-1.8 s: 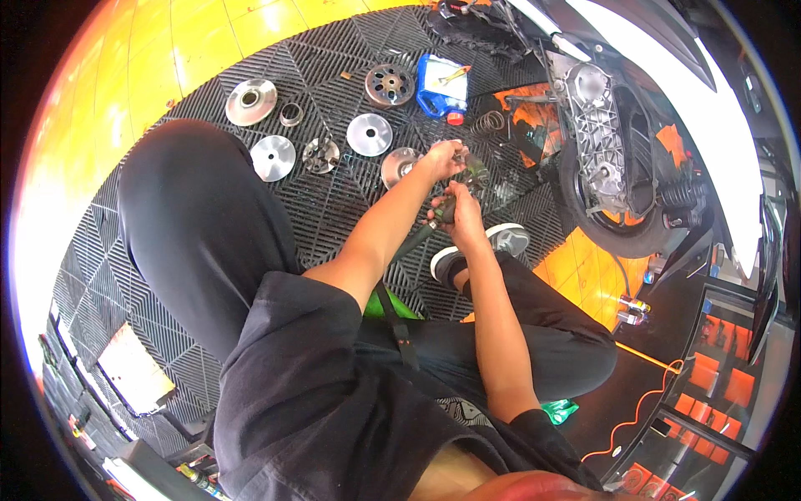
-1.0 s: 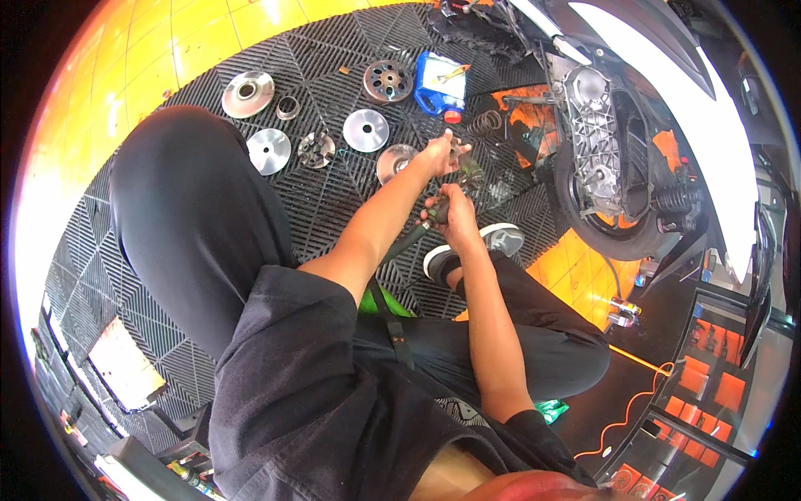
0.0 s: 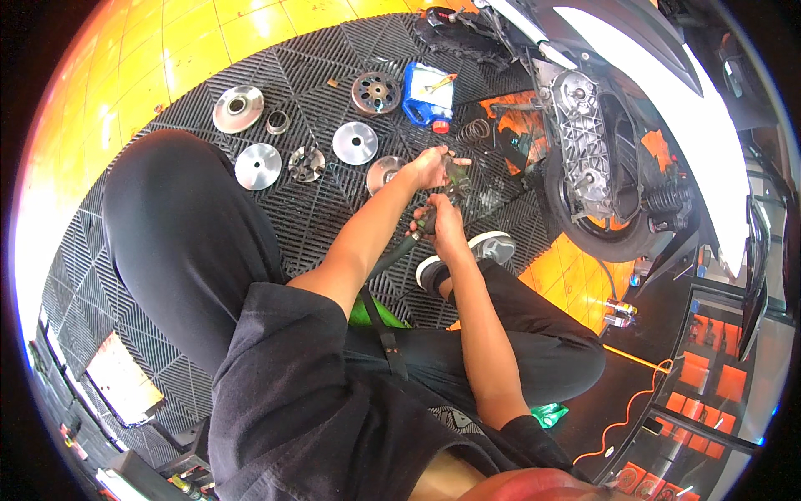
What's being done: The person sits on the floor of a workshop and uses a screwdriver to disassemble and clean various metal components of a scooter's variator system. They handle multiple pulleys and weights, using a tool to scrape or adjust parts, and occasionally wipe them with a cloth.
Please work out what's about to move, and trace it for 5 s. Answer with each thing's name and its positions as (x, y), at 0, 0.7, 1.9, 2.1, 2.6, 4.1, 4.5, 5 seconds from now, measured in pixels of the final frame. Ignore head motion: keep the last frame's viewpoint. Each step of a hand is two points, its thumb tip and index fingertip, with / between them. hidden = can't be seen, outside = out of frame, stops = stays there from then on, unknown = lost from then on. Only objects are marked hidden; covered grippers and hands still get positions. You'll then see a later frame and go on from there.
small metal bushing sleeve: (447, 159) (443, 158) (446, 155) (442, 156) (444, 159) (412, 157) stops
water hose with green spray nozzle: (436, 212) (434, 212) (428, 212) (429, 210) (432, 208) (425, 184) (451, 198) (440, 193)
left hand: (445, 148)/(457, 156) (440, 149)/(454, 156) (450, 160)/(450, 152) (446, 166)/(450, 156) (442, 168)/(449, 157) (427, 216)/(397, 206) (441, 235)/(423, 221) (434, 231)/(411, 212)
right hand: (433, 196)/(426, 203) (431, 196)/(425, 202) (424, 198)/(418, 203) (425, 195)/(417, 200) (431, 192)/(423, 199) (497, 184)/(451, 174) (471, 150)/(453, 144) (439, 160)/(432, 157)

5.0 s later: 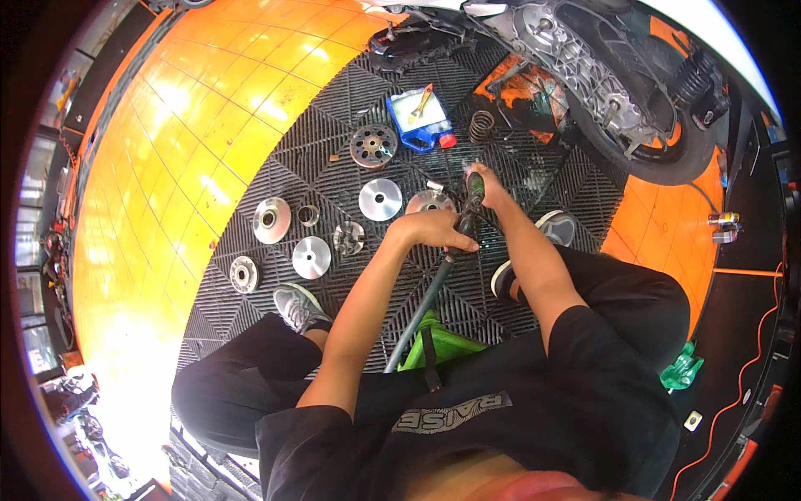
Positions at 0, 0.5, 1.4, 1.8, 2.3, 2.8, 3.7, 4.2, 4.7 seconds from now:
water hose with green spray nozzle: (469, 209) (491, 214) (458, 213) (471, 209) (485, 207) (482, 210) (475, 213) stops
left hand: (476, 251)/(454, 238) (494, 261)/(470, 245) (463, 261)/(446, 245) (474, 256)/(460, 235) (487, 257)/(475, 241) (485, 258)/(469, 240) (478, 256)/(463, 238) (472, 256)/(460, 245) (477, 254)/(462, 249)
right hand: (471, 167)/(463, 167) (489, 158)/(481, 159) (440, 146)/(447, 164) (455, 162)/(454, 153) (478, 166)/(483, 164) (469, 162)/(463, 153) (472, 161)/(478, 164) (461, 158)/(471, 167) (458, 172)/(470, 164)

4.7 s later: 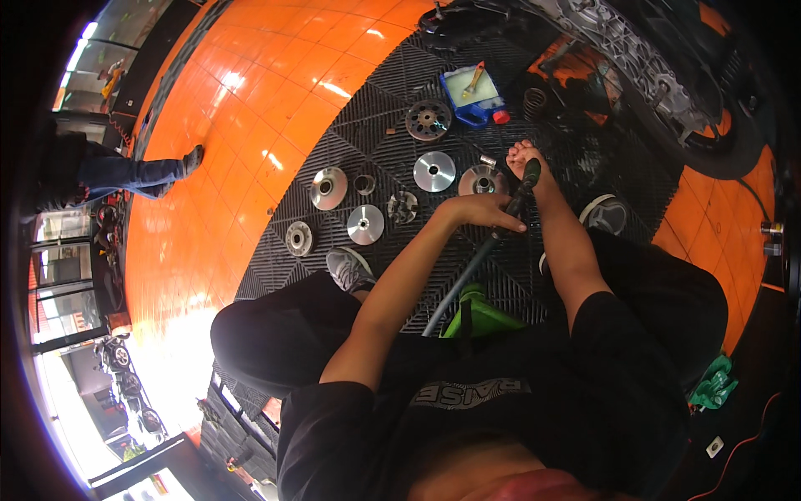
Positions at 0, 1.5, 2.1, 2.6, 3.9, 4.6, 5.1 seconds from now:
water hose with green spray nozzle: (523, 190) (504, 182) (513, 187) stops
left hand: (524, 230)/(512, 225) (506, 223)/(499, 213) (511, 228)/(503, 221) (516, 229)/(507, 221) stops
right hand: (514, 151)/(526, 143) (544, 136)/(515, 117) (523, 135)/(519, 143) (523, 132)/(516, 127) (530, 133)/(531, 144) (521, 141)/(528, 144) (520, 141)/(524, 148)

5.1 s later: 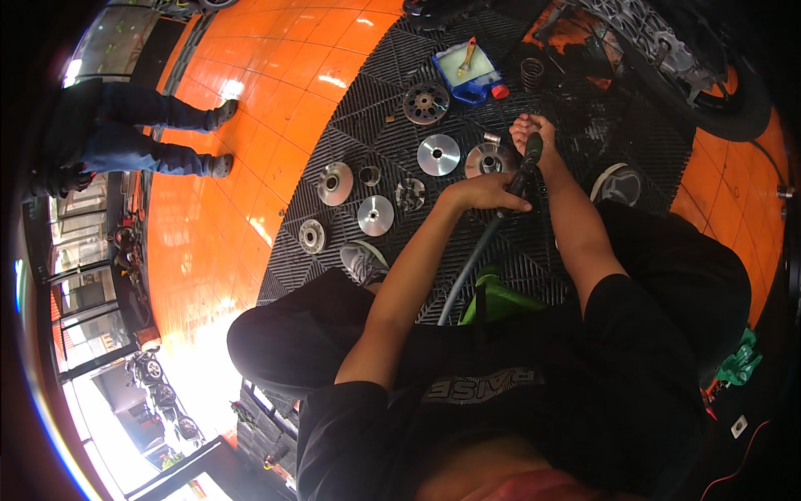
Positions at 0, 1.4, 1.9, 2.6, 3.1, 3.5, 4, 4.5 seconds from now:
water hose with green spray nozzle: (526, 167) (534, 166) (532, 169) (514, 175) (503, 170) (519, 174) (529, 179) (527, 171)
left hand: (530, 210)/(520, 200) (535, 191)/(530, 190) (535, 194)/(530, 194) (508, 177)/(516, 179) (485, 129)/(493, 138) (490, 137)/(497, 139) (519, 156)/(527, 156) (534, 165)/(536, 155)
right hand: (528, 114)/(533, 121) (544, 120)/(536, 125) (539, 123)/(535, 129) (503, 147)/(519, 124) (493, 140)/(515, 121) (515, 140)/(549, 138) (546, 132)/(546, 141) (543, 104)/(538, 95)

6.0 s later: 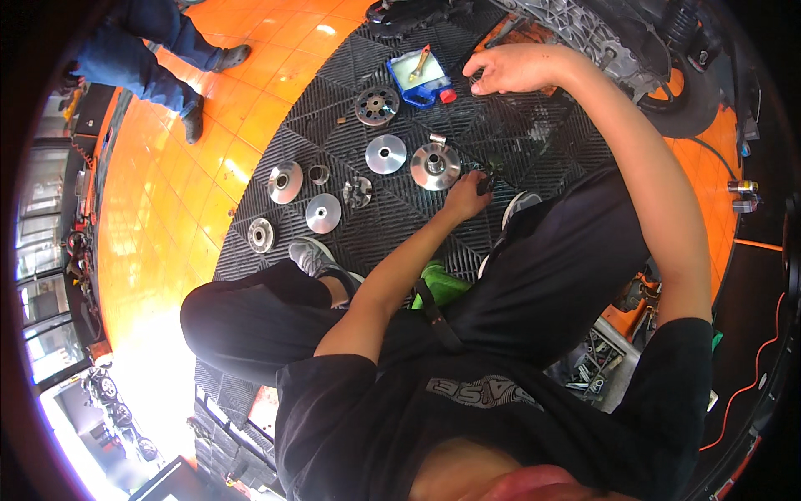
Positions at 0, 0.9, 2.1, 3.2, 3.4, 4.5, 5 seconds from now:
water hose with green spray nozzle: (486, 184) (502, 189) hidden hidden hidden hidden hidden
left hand: (489, 198)/(479, 175) (510, 141)/(504, 134) (504, 273)/(505, 266) unknown
right hand: (473, 92)/(471, 73) (520, 85)/(518, 72) (567, 339)/(567, 334) (678, 409)/(671, 402) (731, 383)/(722, 378) (779, 232)/(774, 231) unknown

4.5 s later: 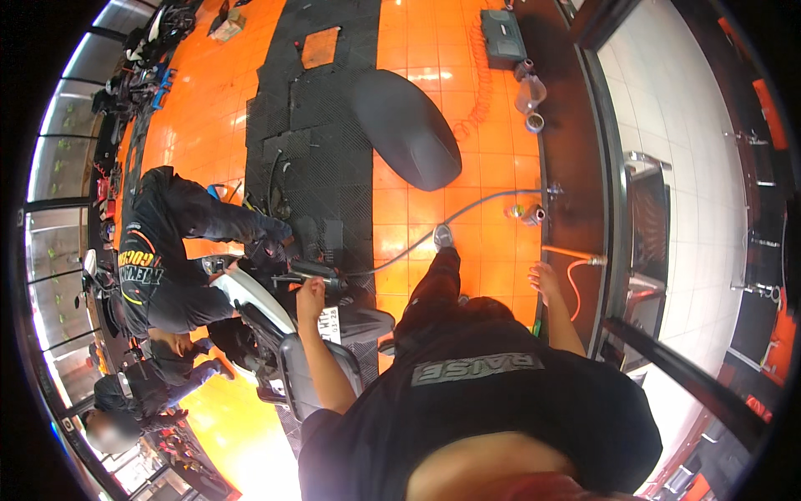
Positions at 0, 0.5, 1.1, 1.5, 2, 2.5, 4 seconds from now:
air blow gun with orange coiled hose: hidden hidden (463, 157) (482, 143) (511, 121) (453, 210) (449, 408)
left hand: (321, 279)/(321, 279) (395, 258)/(397, 259) (483, 210)/(488, 216) (498, 220)/(504, 224) (534, 293)/(538, 292) (469, 325)/(462, 318) (490, 416)/(489, 412)
right hand: (538, 269)/(535, 267) (543, 185)/(541, 187) (469, 163)/(464, 163) (491, 167)/(489, 165) (503, 127)/(497, 123) (473, 211)/(467, 218) (464, 406)/(459, 395)

